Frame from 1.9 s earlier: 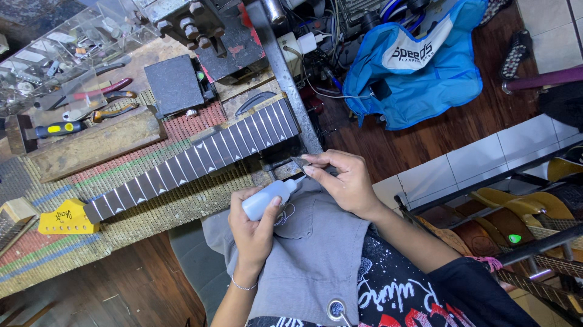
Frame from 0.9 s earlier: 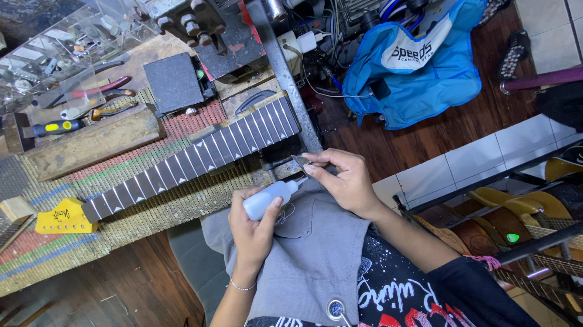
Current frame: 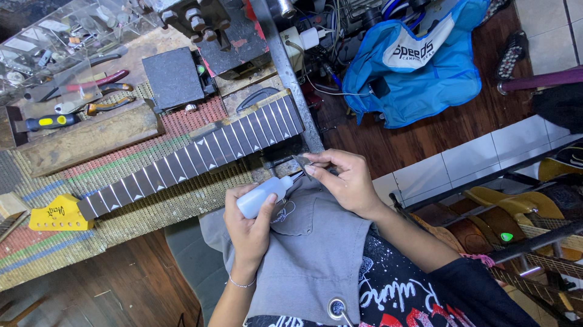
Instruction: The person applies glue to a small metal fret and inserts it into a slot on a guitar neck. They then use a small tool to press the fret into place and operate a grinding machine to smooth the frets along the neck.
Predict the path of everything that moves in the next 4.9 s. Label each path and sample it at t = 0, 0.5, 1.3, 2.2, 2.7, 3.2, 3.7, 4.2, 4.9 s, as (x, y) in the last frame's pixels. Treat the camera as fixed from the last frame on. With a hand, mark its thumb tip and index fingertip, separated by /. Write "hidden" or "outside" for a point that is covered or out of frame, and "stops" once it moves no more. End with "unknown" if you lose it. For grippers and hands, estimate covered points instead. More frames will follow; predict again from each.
small translucent glue bottle: (261, 197) (258, 196) (226, 201) (218, 189) (215, 186) (220, 186) (221, 188) (218, 181) (218, 181)
small flat metal blade: (302, 163) (301, 164) (328, 156) (327, 147) (327, 141) (302, 119) (292, 106) (286, 100) (287, 99)
left hand: (273, 195)/(254, 188) (269, 194)/(249, 190) (237, 205)/(217, 195) (228, 189)/(210, 183) (228, 184)/(210, 179) (234, 186)/(208, 179) (236, 198)/(205, 182) (168, 190)/(156, 185) (184, 178)/(167, 163)
right hand: (305, 168)/(304, 156) (304, 170)/(302, 157) (336, 157)/(330, 152) (324, 155)/(330, 158) (330, 139)/(325, 127) (305, 125)/(305, 104) (299, 109)/(294, 94) (292, 104)/(291, 88) (293, 104)/(292, 86)

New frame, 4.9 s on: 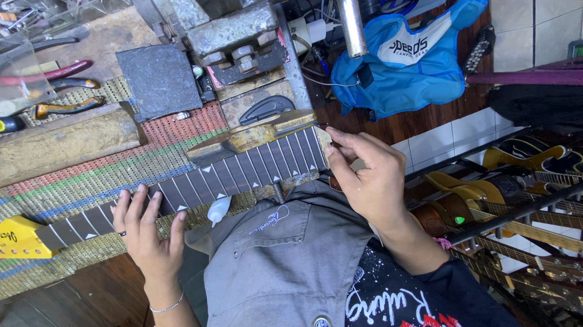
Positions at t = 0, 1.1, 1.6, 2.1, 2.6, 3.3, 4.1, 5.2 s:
small flat metal blade: (322, 142) (332, 169) (335, 175) (333, 170) (333, 172) (339, 184) (323, 138) (319, 138)
right hand: (329, 148)/(330, 128) (338, 175)/(337, 159) (340, 181)/(340, 166) (340, 177)/(338, 164) (339, 179)/(339, 165) (346, 193)/(347, 177) (329, 144)/(329, 127) (325, 141)/(329, 132)

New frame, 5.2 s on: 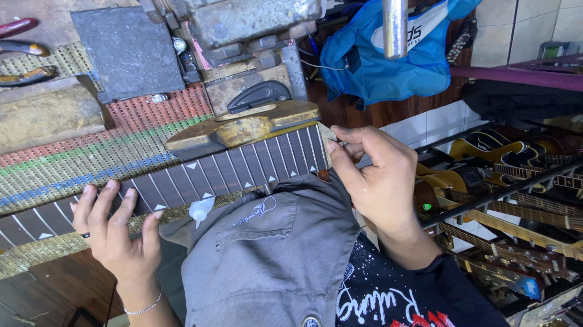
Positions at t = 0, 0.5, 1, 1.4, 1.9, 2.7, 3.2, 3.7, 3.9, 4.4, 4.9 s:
small flat metal blade: (326, 139) (322, 120) (318, 99) (333, 83) (338, 149) (331, 146) (338, 170) (345, 189) (346, 183) (342, 183) (342, 153)
right hand: (332, 143)/(337, 134) (329, 127)/(331, 117) (323, 101)/(324, 96) (339, 78)/(341, 66) (344, 148)/(342, 134) (338, 145)/(336, 132) (341, 172)/(339, 158) (349, 191)/(348, 178) (349, 184)/(351, 173) (344, 186)/(346, 172) (349, 152)/(346, 139)

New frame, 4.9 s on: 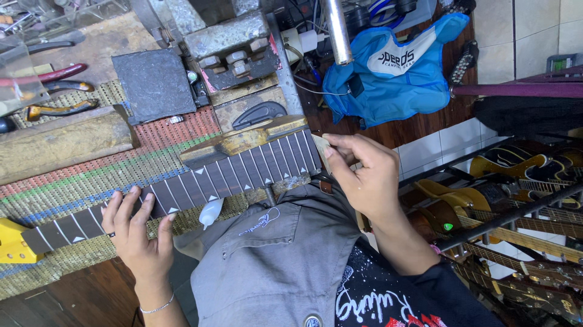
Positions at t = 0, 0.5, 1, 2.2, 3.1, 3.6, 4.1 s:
small flat metal blade: (322, 148) (314, 146) (314, 146) (320, 181) (304, 182) (304, 186) hidden
guitar neck with yellow headstock: (156, 199) (156, 199) (156, 199) (156, 199) (156, 199) (154, 196) (130, 199)
left hand: (170, 214)/(152, 198) (169, 215)/(153, 200) (170, 214)/(153, 199) (174, 216)/(152, 199) (173, 215)/(150, 198) (151, 214)/(143, 176) (126, 217)/(137, 180)
right hand: (329, 149)/(326, 138) (321, 147)/(319, 136) (321, 148)/(318, 136) (323, 180)/(325, 173) (306, 181)/(310, 178) (328, 173)/(327, 172) (376, 126)/(376, 126)

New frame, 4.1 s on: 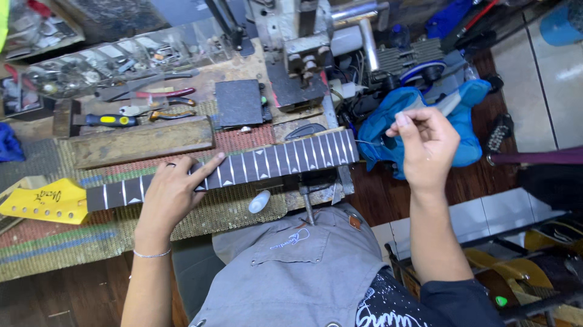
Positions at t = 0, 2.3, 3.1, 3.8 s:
guitar neck with yellow headstock: (211, 174) (167, 109) (157, 111) (158, 109)
steel arbor press lever: (369, 45) outside (419, 10) (422, 4)
left hand: (203, 189)/(221, 158) (160, 131)/(172, 94) (146, 114)/(167, 91) (145, 112)/(166, 90)
right hand: (400, 113)/(400, 116) outside (467, 5)/(451, 20) (469, 3)/outside

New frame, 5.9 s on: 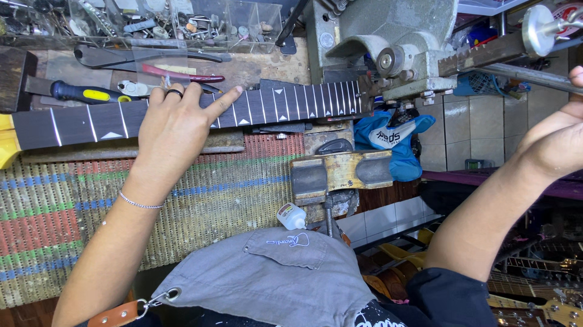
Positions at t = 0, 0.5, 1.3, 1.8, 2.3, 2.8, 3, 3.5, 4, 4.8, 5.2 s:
steel arbor press lever: hidden hidden (529, 98) (520, 108) (515, 110) (533, 114) (562, 132) (552, 139) (545, 132) (553, 141) (559, 145)
left hand: (202, 110)/(238, 89) (201, 108)/(238, 88) (199, 106)/(237, 87) (200, 105)/(236, 87) (201, 107)/(237, 86) (290, 152)/(285, 152) (299, 145)/(286, 152) (285, 145)/(289, 153) (286, 148)/(288, 168) (288, 148)/(295, 153) (279, 146)/(282, 153)

